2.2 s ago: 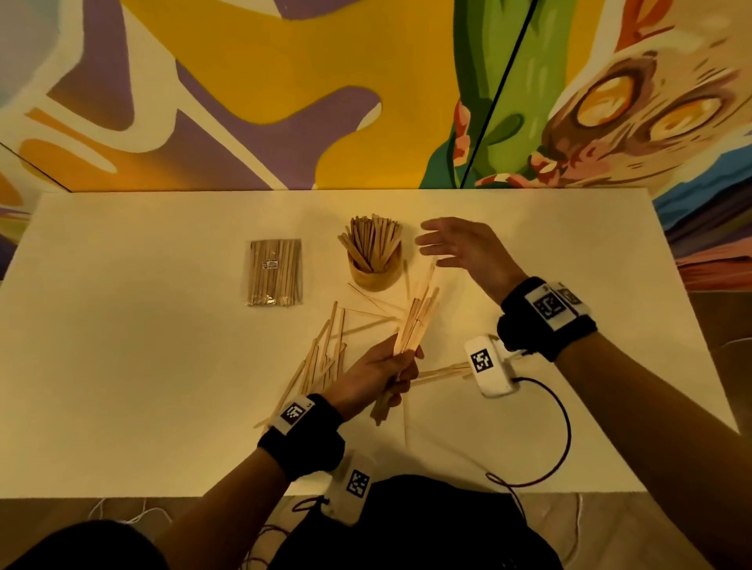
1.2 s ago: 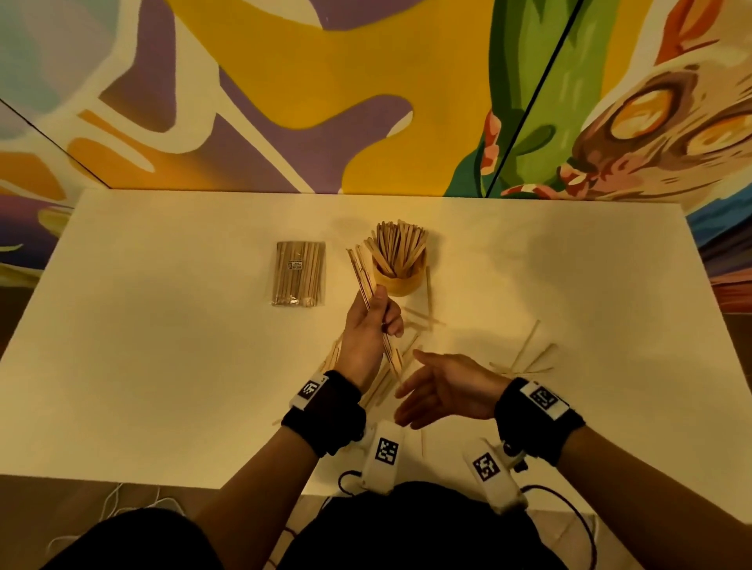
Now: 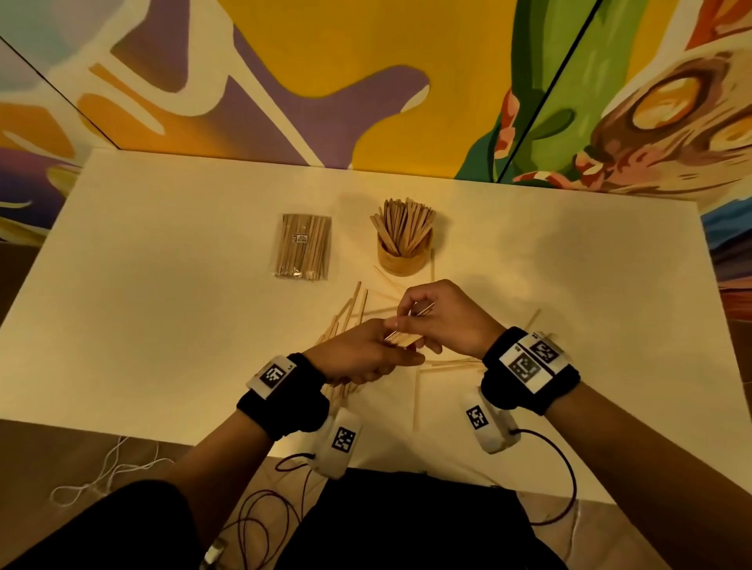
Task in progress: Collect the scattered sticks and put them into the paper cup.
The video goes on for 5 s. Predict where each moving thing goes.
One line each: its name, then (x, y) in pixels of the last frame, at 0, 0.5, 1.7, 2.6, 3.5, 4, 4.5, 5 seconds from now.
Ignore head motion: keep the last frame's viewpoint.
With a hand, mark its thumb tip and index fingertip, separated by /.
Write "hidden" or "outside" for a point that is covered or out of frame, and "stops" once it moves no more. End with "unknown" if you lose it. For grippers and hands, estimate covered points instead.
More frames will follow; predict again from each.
bundle of wooden sticks: (399, 333) (384, 338) (377, 301) (401, 241) (426, 227) (411, 231) hidden hidden
left hand: (422, 357)/(428, 351) (373, 314)/(391, 345) (366, 301)/(370, 290) (384, 243)/(389, 238) (393, 255)/(394, 244) (389, 254)/(391, 250) (361, 276)/(366, 276) (317, 369)/(319, 368)
right hand: (387, 321)/(401, 326) (399, 321)/(408, 325) (386, 276)/(388, 286) (414, 233)/(410, 230) (444, 202)/(441, 201) (430, 228)/(430, 238) (427, 218)/(417, 213) (466, 367)/(481, 380)

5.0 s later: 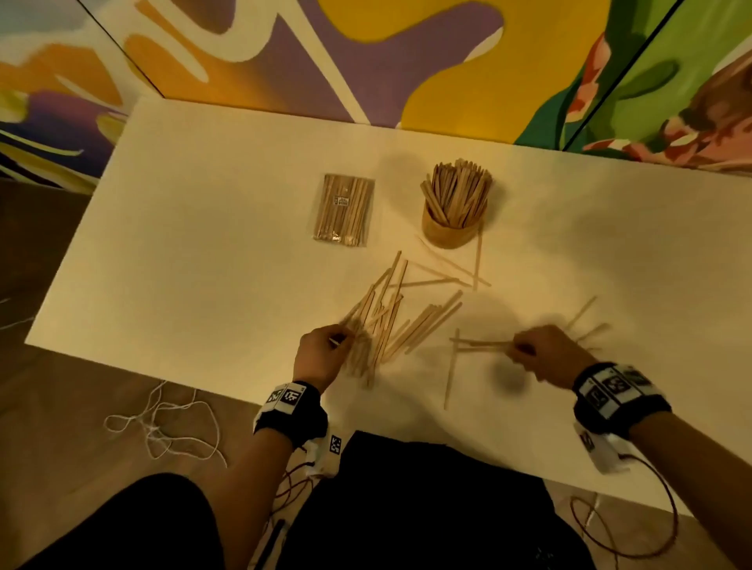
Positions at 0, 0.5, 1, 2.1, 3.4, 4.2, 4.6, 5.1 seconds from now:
bundle of wooden sticks: (376, 320) (383, 301) (409, 292) (421, 294) (441, 266) (420, 272) (413, 270) (412, 255)
left hand: (352, 337)/(354, 337) (406, 341)/(372, 309) (402, 321)/(392, 309) (410, 329)/(408, 334) (466, 258)/(459, 283) (434, 232)/(436, 247) (419, 233)/(428, 221) (431, 238)/(427, 247)
right hand: (508, 350)/(523, 366) (512, 399)/(528, 414) (512, 400)/(522, 415) (506, 364)/(507, 386) (516, 234)/(481, 256) (439, 328)/(424, 353) (443, 301)/(428, 314) (447, 294)/(428, 324)

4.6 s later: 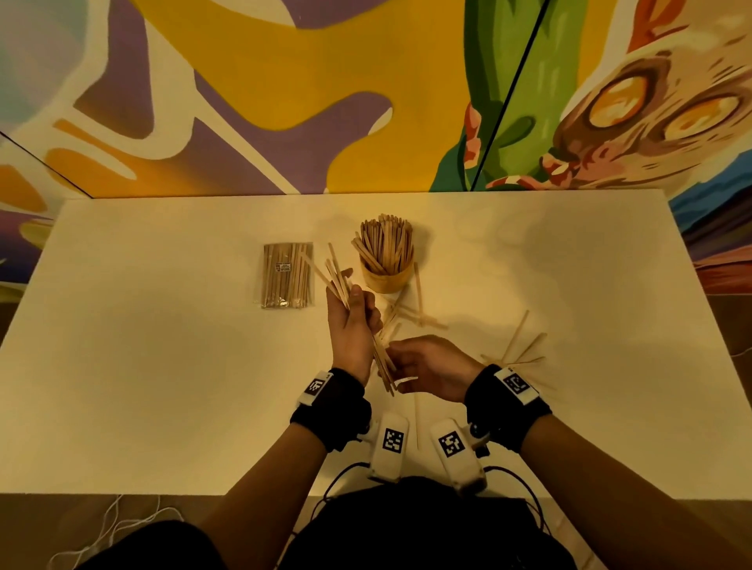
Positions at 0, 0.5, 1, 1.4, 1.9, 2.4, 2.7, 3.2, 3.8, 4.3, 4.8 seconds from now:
bundle of wooden sticks: (361, 320) (356, 306) (380, 302) (404, 358) (401, 352) (398, 360) (402, 356) (394, 344) (411, 340) (410, 331) (402, 294)
left hand: (353, 288)/(358, 277) (363, 292)/(364, 299) (391, 292)/(399, 311) (422, 357)/(405, 377) (428, 352)/(411, 372) (430, 354)/(411, 374) (399, 339)/(428, 368) (360, 339)/(394, 349) (417, 368)/(413, 374) (411, 350)/(404, 368) (393, 300)/(407, 306)
right hand: (388, 346)/(378, 361) (390, 339)/(379, 371) (398, 319)/(381, 339) (429, 268)/(412, 286) (399, 298)/(390, 326) (382, 321)/(411, 331) (397, 304)/(425, 316) (386, 301)/(406, 317) (401, 284)/(416, 303) (400, 285)/(412, 306) (393, 264)/(405, 275)

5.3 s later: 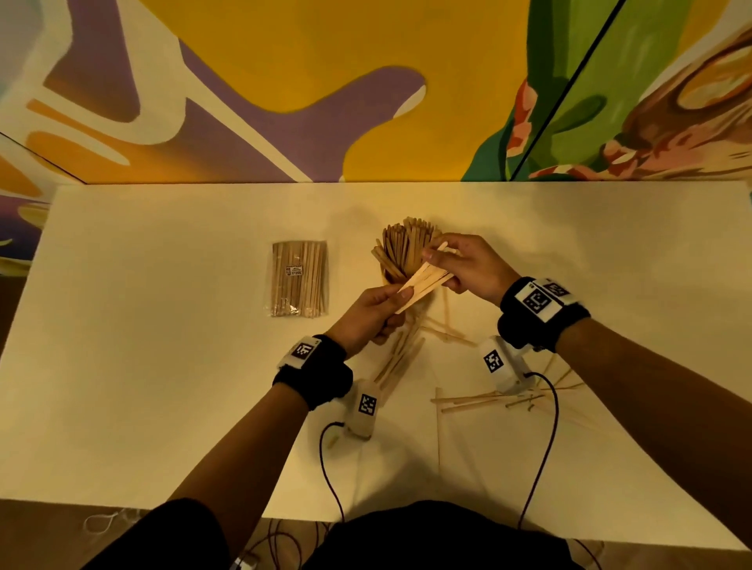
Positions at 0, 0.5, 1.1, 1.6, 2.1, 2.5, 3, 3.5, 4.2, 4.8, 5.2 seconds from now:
bundle of wooden sticks: (424, 280) (426, 279) (430, 261) (417, 263) hidden hidden hidden hidden hidden hidden hidden
small bundle of wooden sticks: (397, 356) (397, 356) (397, 356) (397, 356) (397, 356) (397, 356) (394, 392) (424, 360) (433, 372) (431, 357) (459, 422)
left hand: (407, 289)/(423, 292) (406, 282)/(413, 292) (397, 294)/(406, 289) (394, 292)/(402, 289) (368, 331)/(379, 329) (346, 442)/(340, 428) (354, 426)/(352, 427) (402, 383)/(392, 358) (376, 393)/(397, 371) (390, 366)/(397, 349) (438, 414)/(431, 432)
right hand: (425, 252)/(425, 262) (418, 255)/(431, 266) (428, 229)/(445, 234) (410, 264)/(419, 262) (407, 263)/(405, 230) (494, 299)/(505, 306) (512, 444)/(526, 461) (513, 445)/(526, 465) (516, 446)/(522, 461) (503, 441)/(505, 459) (496, 363)/(479, 379)

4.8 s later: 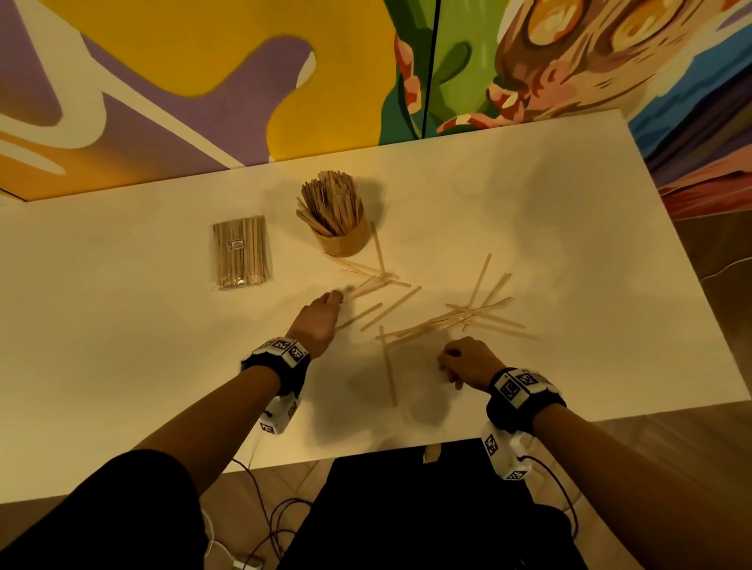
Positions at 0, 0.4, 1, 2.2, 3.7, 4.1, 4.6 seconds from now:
small bundle of wooden sticks: (362, 290) (366, 318) (350, 308) (331, 307) (329, 309) (324, 266) (318, 194)
left hand: (334, 313)/(339, 299) (369, 333)/(365, 350) (375, 340)/(368, 307) (336, 310)/(344, 336) (343, 325)/(349, 323) (323, 289)/(332, 287) (353, 286)/(365, 254)
right hand: (442, 358)/(445, 373) (414, 281)/(406, 301) (361, 335)/(359, 331) (374, 301)/(372, 305) (370, 315)/(369, 311) (369, 261)/(369, 258) (341, 201)/(340, 203)

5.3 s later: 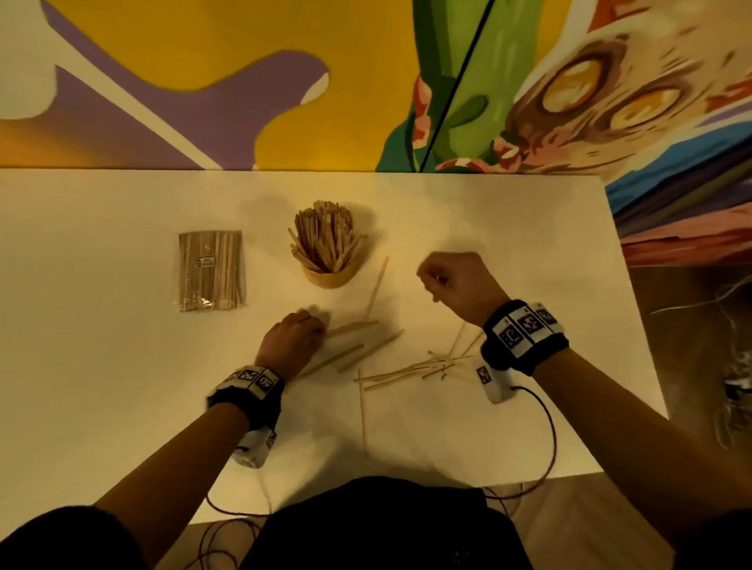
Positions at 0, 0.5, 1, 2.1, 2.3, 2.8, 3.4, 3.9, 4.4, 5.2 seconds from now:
loose pile of wooden sticks: (423, 368) (423, 368) (432, 372) (373, 375) (374, 385) (374, 389) (368, 395) stops
single wooden stick: hidden hidden hidden hidden hidden (331, 334) (294, 352) (325, 406) hidden hidden
single wooden stick: hidden hidden hidden hidden hidden (345, 342) (337, 350) (337, 350) (350, 355) (320, 346)
left hand: (321, 336)/(323, 331) (284, 410)/(281, 381) (299, 406)/(289, 365) (353, 401)/(351, 393) (349, 398)/(346, 394) (368, 389)/(355, 384) (287, 355)/(293, 335) (319, 415)/(320, 418) (329, 359)/(342, 342) (298, 353)/(298, 351)
right hand: (424, 274)/(421, 280) (526, 387)/(532, 374) (462, 378)/(461, 338) (378, 407)/(385, 412) (398, 394)/(396, 395) (408, 375)/(414, 370) (394, 407)/(393, 414) (400, 406)/(396, 413) (401, 355)/(400, 359) (403, 286)/(405, 284)

